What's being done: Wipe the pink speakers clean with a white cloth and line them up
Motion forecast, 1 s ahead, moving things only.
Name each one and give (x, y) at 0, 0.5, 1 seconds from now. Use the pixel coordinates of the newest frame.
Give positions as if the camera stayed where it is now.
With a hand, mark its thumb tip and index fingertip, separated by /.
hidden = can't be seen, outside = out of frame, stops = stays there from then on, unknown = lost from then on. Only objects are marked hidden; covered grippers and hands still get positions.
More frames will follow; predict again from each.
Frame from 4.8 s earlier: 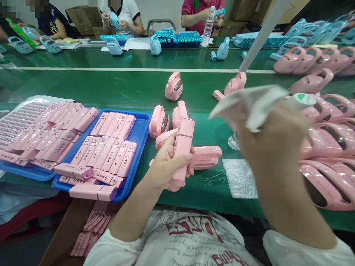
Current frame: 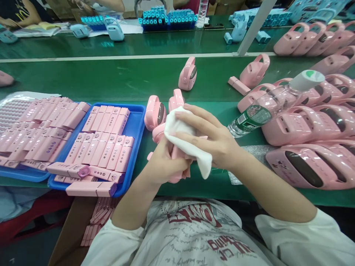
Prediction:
white cloth: (186, 138) (192, 139) (247, 126)
left hand: (197, 161)/(190, 147) (192, 160)/(187, 155) (187, 151)/(184, 139)
right hand: (182, 150)/(171, 140) (184, 145)/(177, 135) (251, 115)/(238, 109)

